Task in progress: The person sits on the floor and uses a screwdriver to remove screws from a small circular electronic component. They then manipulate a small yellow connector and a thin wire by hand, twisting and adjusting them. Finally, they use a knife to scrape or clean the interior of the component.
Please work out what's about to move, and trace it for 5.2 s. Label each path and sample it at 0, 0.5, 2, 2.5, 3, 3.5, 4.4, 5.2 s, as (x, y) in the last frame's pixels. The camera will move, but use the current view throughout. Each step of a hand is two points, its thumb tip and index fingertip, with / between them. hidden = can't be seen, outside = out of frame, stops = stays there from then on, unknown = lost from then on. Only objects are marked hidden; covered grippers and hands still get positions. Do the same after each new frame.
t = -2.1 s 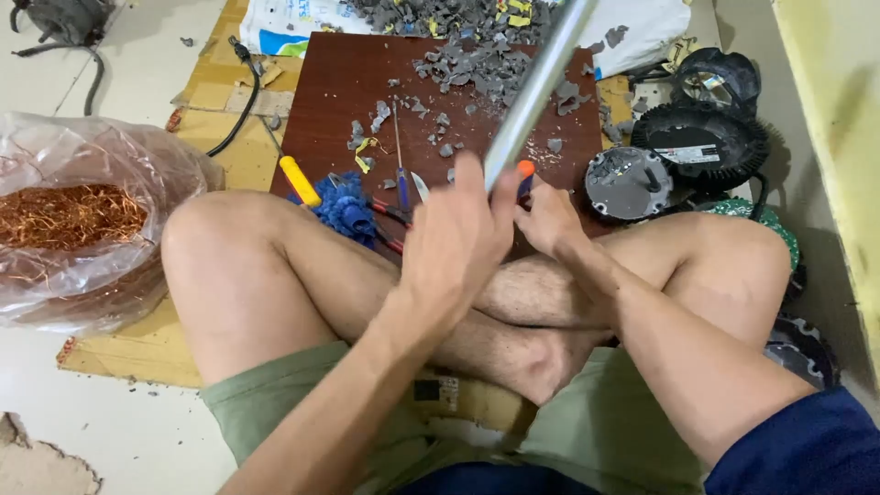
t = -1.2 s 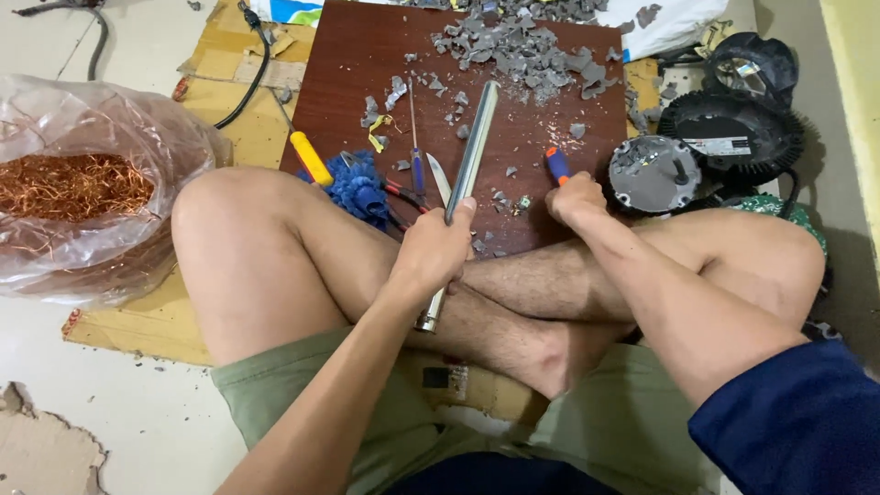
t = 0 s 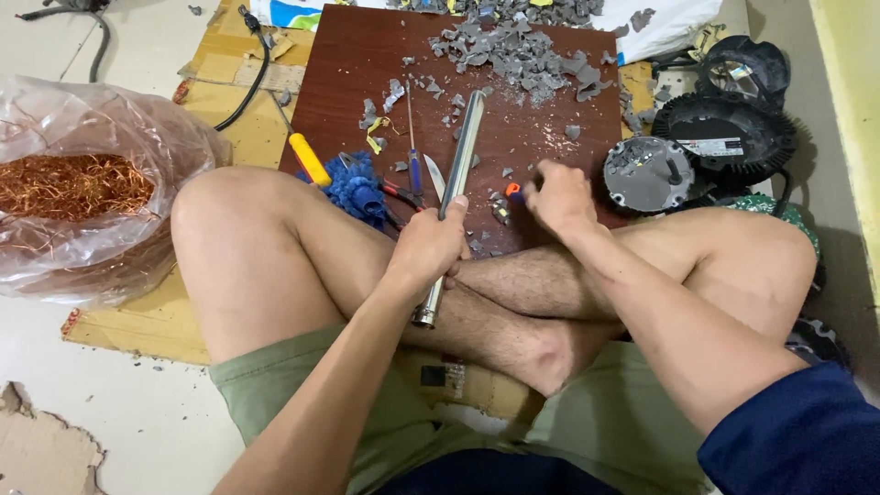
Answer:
silver metal pipe: (451, 206) (452, 208) (491, 126) (504, 146) (509, 113) (492, 121) (487, 136) (499, 155)
blue and orange screwdriver: (517, 194) hidden hidden (583, 155) (593, 155) (589, 154) (565, 156) (598, 156)
small copper coil component with yellow tape: (500, 213) (500, 213) (535, 149) (542, 146) (542, 146) (535, 159) (523, 181) (537, 162)
left hand: (459, 206)/(464, 250) (460, 206)/(466, 252) (489, 150)/(464, 154) (476, 172)/(447, 175) (479, 156)/(451, 162) (467, 158)/(440, 162) (467, 169)/(437, 176) (475, 183)/(449, 187)
right hand: (525, 191)/(526, 183) (513, 196)/(520, 190) (540, 164)/(541, 152) (589, 172)/(603, 155) (600, 174)/(614, 161) (582, 172)/(587, 169) (519, 185)/(522, 171) (574, 173)/(576, 163)

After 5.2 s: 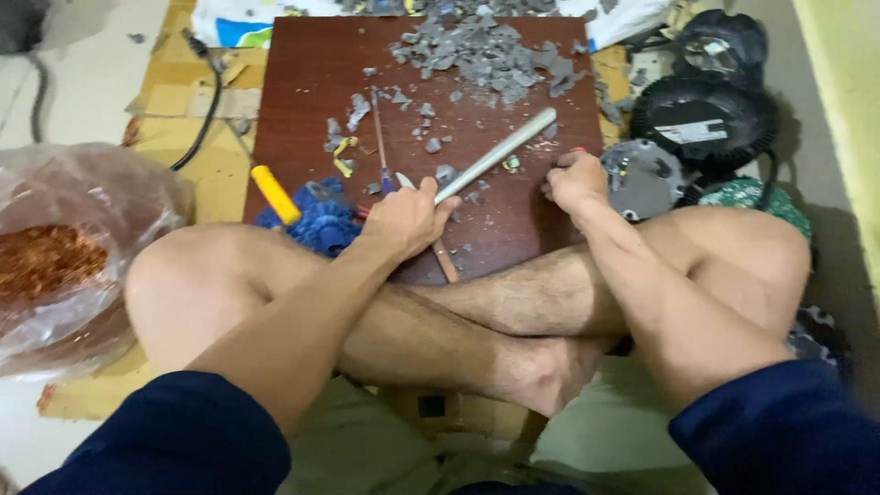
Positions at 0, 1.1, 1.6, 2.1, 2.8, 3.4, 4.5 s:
silver metal pipe: (474, 170) (471, 184) (499, 149) (501, 139) (444, 160) (433, 184) (433, 184)
blue and orange screwdriver: (577, 155) (577, 160) (576, 159) (578, 154) (581, 180) stops
small copper coil component with yellow tape: (512, 164) (512, 164) (512, 164) (512, 164) (532, 172) (476, 218) (477, 239)
left hand: (452, 201)/(425, 204) (457, 207)/(430, 211) (465, 193)/(439, 191) (464, 190)/(435, 187) (427, 197)/(407, 188) (478, 234)/(469, 217) (478, 254)/(478, 227)
right hand: (554, 176)/(555, 163) (569, 178)/(562, 172) (576, 163)/(575, 161) (577, 164)/(572, 159) (531, 182)/(536, 171) (483, 244)/(482, 217) (492, 249)/(485, 242)

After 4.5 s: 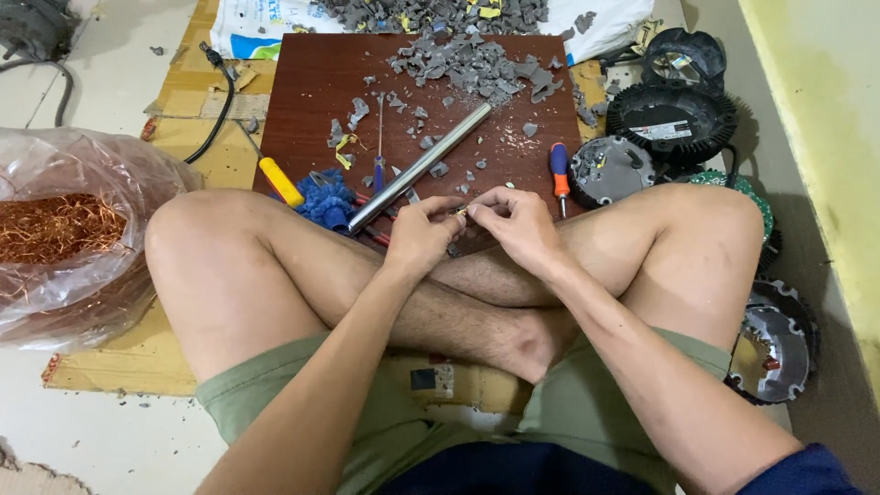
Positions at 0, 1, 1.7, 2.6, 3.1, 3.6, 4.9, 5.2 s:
small copper coil component with yellow tape: (461, 213) (459, 198) (458, 197) (456, 202) (454, 198) (441, 194) (456, 208) (455, 213)
left hand: (461, 224)/(461, 202) (447, 194)/(448, 190) (446, 193)/(443, 195) (447, 196)/(449, 198) (445, 194)/(443, 193) (432, 186)/(434, 192) (457, 196)/(450, 205) (461, 203)/(458, 205)
right hand: (471, 212)/(466, 209) (490, 192)/(486, 194) (465, 203)/(468, 203) (475, 200)/(471, 200) (469, 208)/(470, 205) (477, 210)/(478, 209) (466, 225)/(470, 228) (465, 233)/(472, 233)

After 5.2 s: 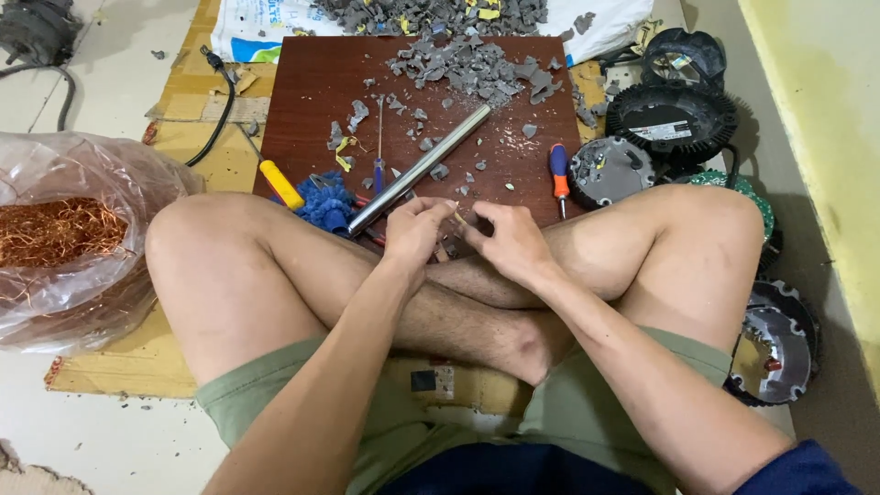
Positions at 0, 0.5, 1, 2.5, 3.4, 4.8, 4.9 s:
small copper coil component with yellow tape: (455, 213) (456, 220) (433, 215) (455, 225) hidden (447, 205) (446, 205)
left hand: (461, 203)/(458, 205) (459, 217)/(457, 222) (430, 211)/(439, 221) (455, 217)/(445, 229) outside (437, 201)/(441, 199) (437, 198)/(439, 202)
right hand: (465, 233)/(472, 233) (465, 223)/(457, 215) (487, 203)/(486, 204) (458, 226)/(454, 222) (428, 231)/(438, 223) (461, 210)/(457, 197) (455, 217)/(454, 198)

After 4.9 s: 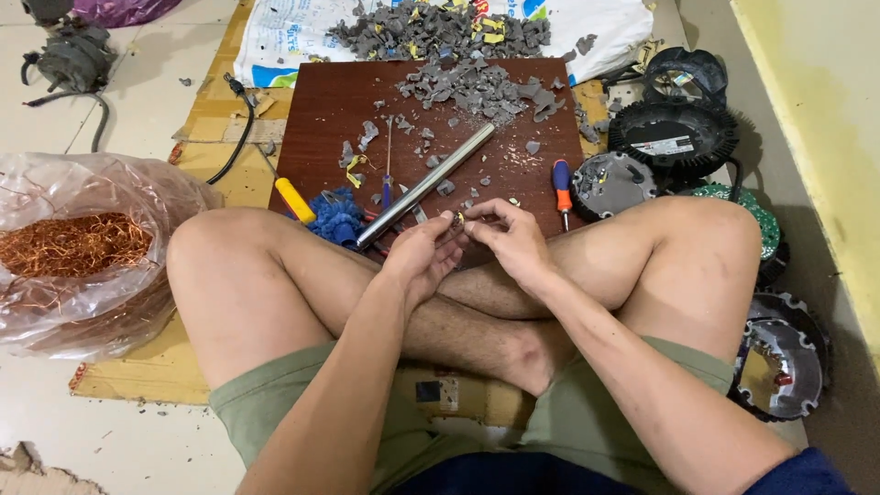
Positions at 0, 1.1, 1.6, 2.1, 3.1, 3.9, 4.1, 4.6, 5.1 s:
small copper coil component with yellow tape: (459, 219) (464, 229) (460, 233) (460, 225) (455, 226) (465, 228) (464, 232) (473, 235) (473, 242)
left hand: (450, 212)/(452, 216) (457, 219)/(456, 224) (457, 224)/(464, 221) (455, 216)/(451, 217) (450, 213)/(443, 220) (462, 217)/(454, 222) (462, 222)/(458, 231) (477, 226)/(471, 231) (474, 234)/(468, 236)
right hand: (468, 230)/(466, 213) (472, 230)/(468, 225) (491, 196)/(487, 213) (473, 215)/(470, 212) (485, 214)/(488, 209) (468, 231)/(471, 224) (469, 232)/(471, 231) (494, 209)/(492, 213) (505, 204)/(507, 204)

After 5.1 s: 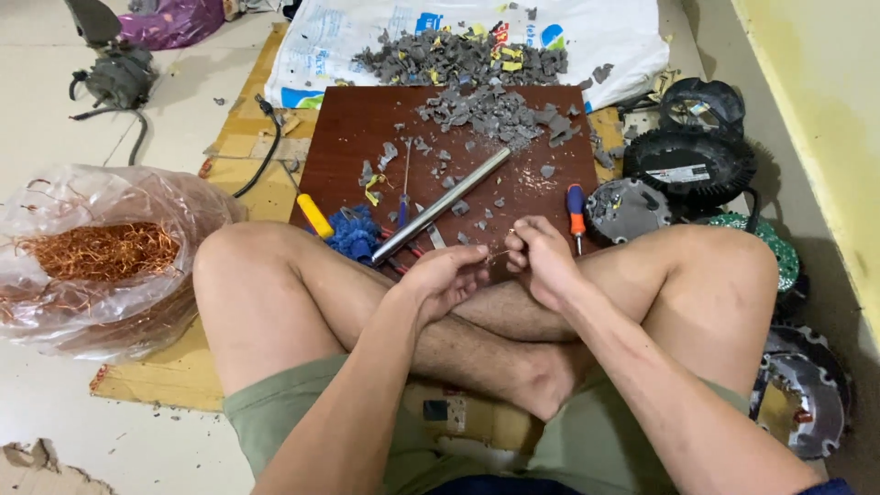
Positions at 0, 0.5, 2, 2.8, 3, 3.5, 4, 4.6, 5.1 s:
left hand: (488, 250)/(482, 251) (474, 239)/(471, 246) (474, 240)/(464, 238) (473, 237)/(463, 244) (476, 235)/(472, 245) (476, 239)/(472, 246) (492, 249)/(488, 252) (477, 250)/(469, 246) (475, 250)/(466, 244)
right hand: (519, 221)/(521, 221) (486, 255)/(482, 259) (470, 260)/(473, 243) (488, 260)/(492, 264) (491, 252)/(491, 254) (475, 257)/(481, 265) (504, 231)/(503, 242) (493, 258)/(475, 247) (469, 265)/(485, 264)

